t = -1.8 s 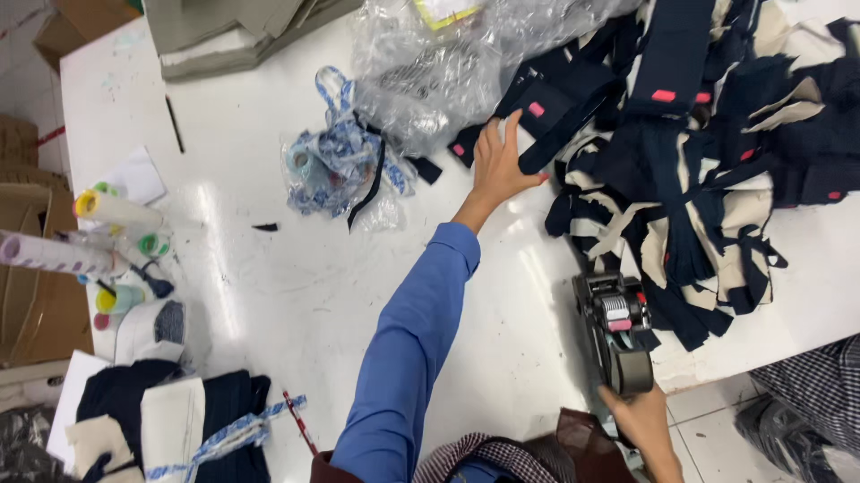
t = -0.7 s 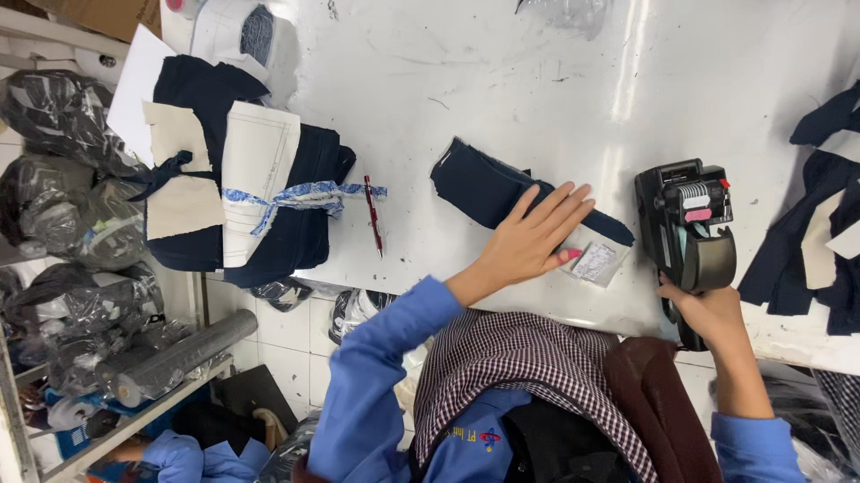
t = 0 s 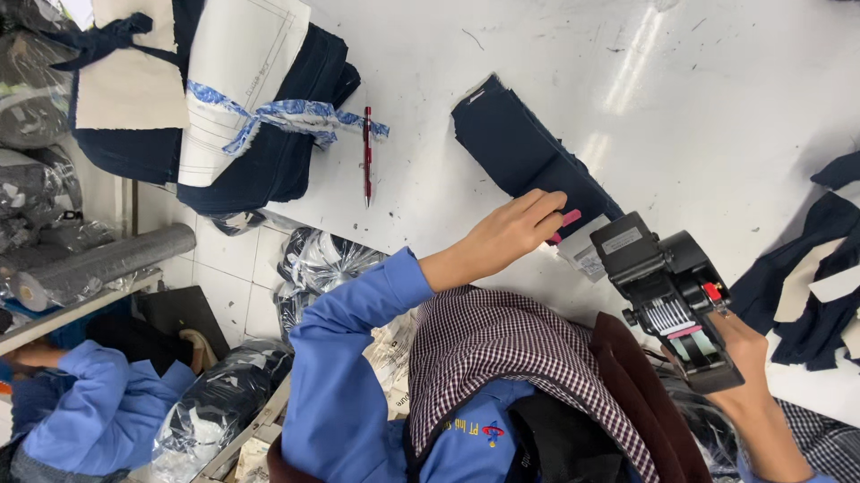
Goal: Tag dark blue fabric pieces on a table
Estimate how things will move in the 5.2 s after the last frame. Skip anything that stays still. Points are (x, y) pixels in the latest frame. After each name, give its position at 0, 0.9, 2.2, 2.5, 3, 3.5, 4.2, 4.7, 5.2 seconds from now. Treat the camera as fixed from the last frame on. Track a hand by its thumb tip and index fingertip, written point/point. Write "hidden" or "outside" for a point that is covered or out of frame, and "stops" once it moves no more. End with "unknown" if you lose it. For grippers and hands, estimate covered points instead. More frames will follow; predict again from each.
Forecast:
black handheld label gun: (668, 302) (712, 242) (710, 240) (707, 237) (659, 298) (667, 290) (697, 269) (683, 194) (683, 194)
left hand: (546, 218)/(545, 227) (551, 234)/(561, 217) (540, 222)/(556, 218) (546, 221)/(551, 221) (530, 226)/(554, 216) (538, 223)/(540, 223) (532, 222)/(556, 191) (530, 228)/(539, 197) (504, 180)/(503, 175)
right hand: (668, 340)/(688, 332) (688, 295)/(698, 285) (760, 288)/(813, 241) (672, 283)/(681, 266) (669, 348)/(690, 348) (675, 335)/(692, 339) (678, 317)/(694, 301) (690, 244)/(683, 216) (579, 203)/(604, 173)

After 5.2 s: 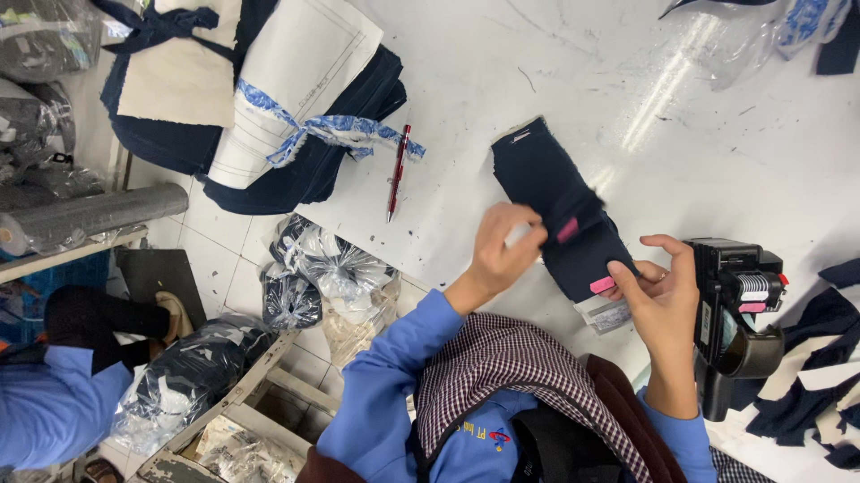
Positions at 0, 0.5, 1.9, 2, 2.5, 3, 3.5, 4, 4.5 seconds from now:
black handheld label gun: (736, 306) (736, 306) (732, 304) (726, 326) (642, 341) (646, 354) (653, 364) (646, 352) (646, 359)
stack of dark blue fabric strips: (564, 221) (571, 216) (583, 228) (581, 229) (565, 218) stops
left hand: (543, 230)/(545, 228) (558, 256)/(585, 283) (570, 266)/(571, 284) (569, 263)/(574, 283) (557, 278)/(575, 277) (556, 266)/(584, 277) (560, 260)/(573, 280) (549, 259)/(591, 279) (559, 257)/(573, 280)
right hand: (614, 268)/(644, 243) (615, 265)/(642, 246) (695, 351)/(707, 344) (694, 378)/(716, 387) (640, 395)/(662, 385) (646, 398)/(663, 383) (651, 402)/(681, 421) (648, 393)/(666, 390) (651, 400)/(674, 399)

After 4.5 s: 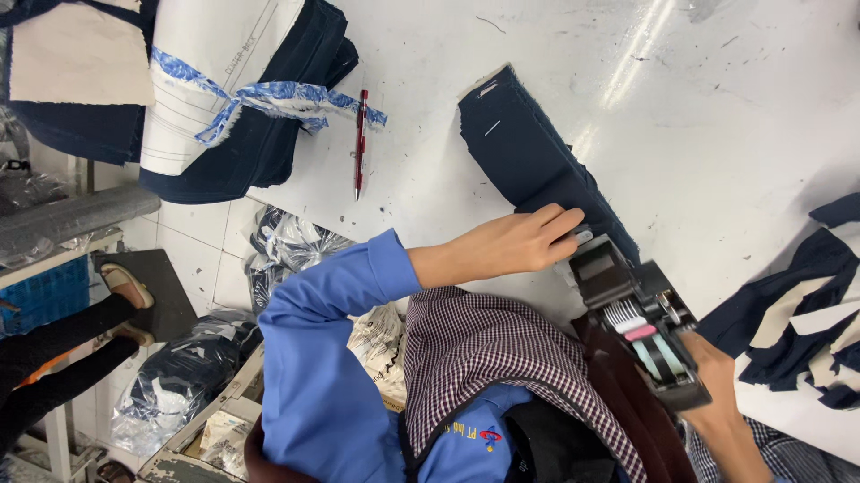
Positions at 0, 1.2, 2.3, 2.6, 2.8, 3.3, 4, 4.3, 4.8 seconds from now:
black handheld label gun: (637, 319) (652, 320) (633, 315) (630, 316) (630, 310) (634, 317) (632, 310) (671, 313) (628, 307)
left hand: (538, 218)/(554, 241) (544, 223)/(548, 225) (539, 220)/(565, 236) (540, 213)/(558, 238) (534, 213)/(570, 236) (530, 213)/(574, 236) (533, 228)/(576, 230) (544, 219)/(560, 234) (552, 227)/(568, 227)
right hand: (643, 360)/(666, 357) (649, 353)/(671, 366) (633, 359)/(660, 353) (653, 361)/(666, 363) (640, 353)/(657, 349) (636, 352)/(657, 344) (642, 351)/(652, 339) (652, 342)/(674, 371) (645, 352)/(655, 324)

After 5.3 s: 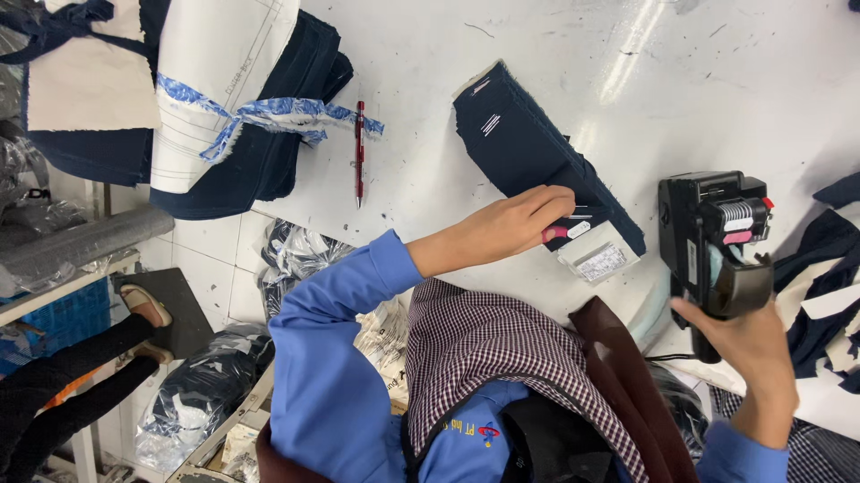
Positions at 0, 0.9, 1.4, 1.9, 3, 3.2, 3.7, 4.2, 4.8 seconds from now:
black handheld label gun: (715, 248) (726, 252) (726, 252) (726, 252) (726, 252) (726, 252) (724, 250) (634, 351) (628, 351)
stack of dark blue fabric strips: (546, 169) (550, 172) (547, 172) (548, 171) (582, 208) (572, 210) (569, 206) (553, 194) (545, 188)
left hand: (559, 227)/(564, 221) (560, 226)/(574, 223) (557, 241)/(564, 228) (555, 232)/(546, 231) (579, 243)/(538, 206) (561, 249)/(507, 201) (601, 297)/(640, 243) (545, 246)/(549, 257) (540, 250)/(545, 252)
right hand: (685, 303)/(750, 262) (627, 234)/(624, 233) (594, 227)/(598, 228) (656, 226)/(670, 220) (609, 242)/(614, 219) (704, 305)/(713, 275) (687, 292)/(701, 269) (618, 387)/(640, 407) (609, 386)/(627, 398)

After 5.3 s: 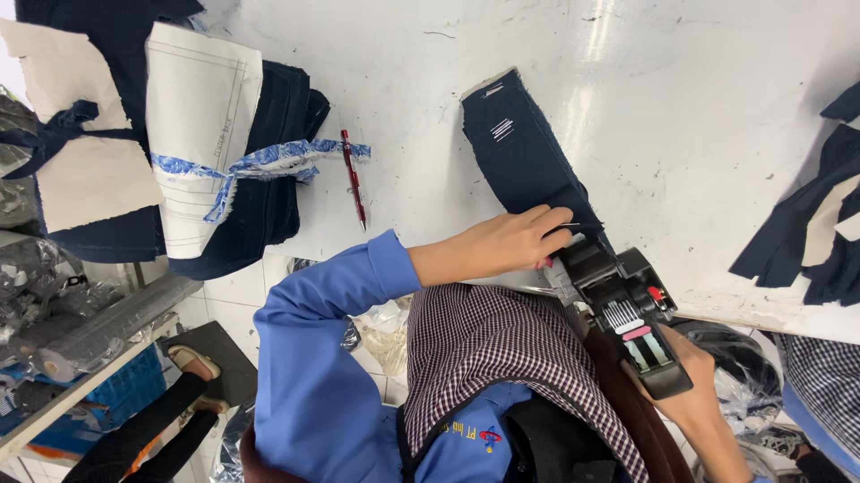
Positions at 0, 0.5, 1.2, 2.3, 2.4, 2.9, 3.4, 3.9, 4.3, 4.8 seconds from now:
black handheld label gun: (626, 314) (638, 323) (623, 317) (623, 314) (644, 313) (700, 228) (688, 222) (626, 320) (633, 326) (618, 312)
left hand: (531, 227)/(548, 239) (530, 224)/(550, 239) (530, 230)/(549, 240) (527, 232)/(565, 240) (530, 234)/(561, 241) (547, 237)/(571, 237) (542, 235)/(546, 240) (528, 227)/(557, 235) (523, 223)/(555, 236) (522, 229)/(563, 237)
right hand: (628, 357)/(642, 331) (626, 364)/(652, 365) (624, 357)/(636, 329) (623, 355)/(641, 342) (637, 351)/(657, 349) (697, 282)/(780, 253) (665, 267)/(676, 251) (620, 359)/(642, 358) (625, 366)/(645, 356) (620, 358)/(629, 328)

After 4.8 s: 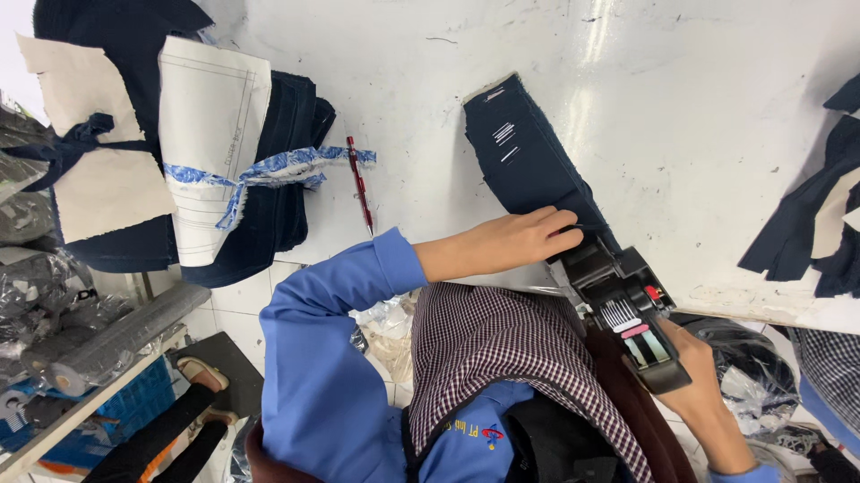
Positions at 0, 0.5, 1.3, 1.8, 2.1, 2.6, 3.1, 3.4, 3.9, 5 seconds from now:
black handheld label gun: (625, 311) (630, 313) (633, 317) (634, 315) (618, 310) (634, 326) (634, 321) (635, 323) (716, 249) outside
stack of dark blue fabric strips: (537, 180) (537, 180) (536, 176) (538, 175) (536, 176) (538, 177) (536, 177) (537, 175) (547, 179) outside
left hand: (527, 231)/(568, 237) (535, 226)/(556, 241) (538, 225)/(552, 242) (542, 230)/(555, 243) (528, 233)/(566, 239) (543, 242)/(558, 240) (534, 231)/(541, 249) (545, 243)/(557, 236) (542, 235)/(551, 244) (492, 78)/(428, 15)
right hand: (629, 358)/(637, 328) (633, 360)/(649, 352) (636, 360)/(649, 345) (634, 360)/(646, 336) (623, 358)/(635, 338) (631, 369)/(664, 375) (640, 364)/(648, 341) (637, 369)/(654, 357) (683, 305)/(694, 298) outside

